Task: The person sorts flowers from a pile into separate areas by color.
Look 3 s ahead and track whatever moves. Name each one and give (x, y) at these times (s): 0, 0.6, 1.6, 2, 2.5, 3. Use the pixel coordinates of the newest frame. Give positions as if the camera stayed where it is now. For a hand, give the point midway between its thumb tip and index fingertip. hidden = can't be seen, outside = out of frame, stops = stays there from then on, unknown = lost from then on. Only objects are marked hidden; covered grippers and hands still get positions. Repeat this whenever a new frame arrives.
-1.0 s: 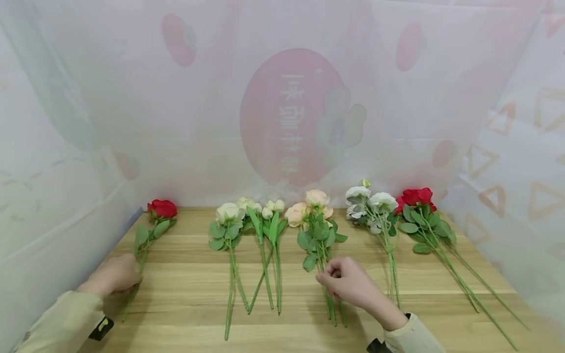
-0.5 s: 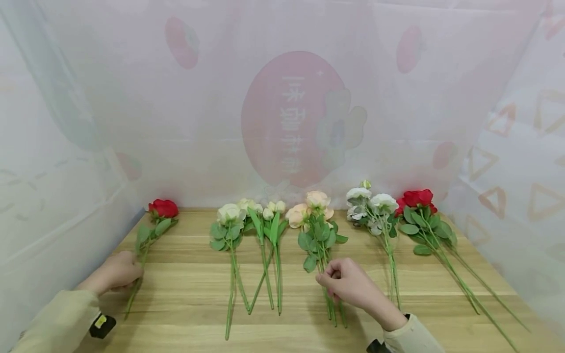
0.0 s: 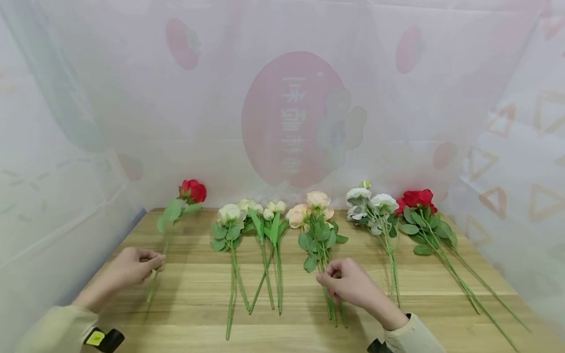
red rose with leafy stem: (173, 217) (249, 213) (326, 232) (348, 217) (424, 199) (437, 211)
left hand: (160, 260) (235, 273) (300, 287) (268, 281) (233, 268) (231, 271)
right hand: (312, 281) (300, 280) (303, 270) (330, 262) (405, 237) (445, 239)

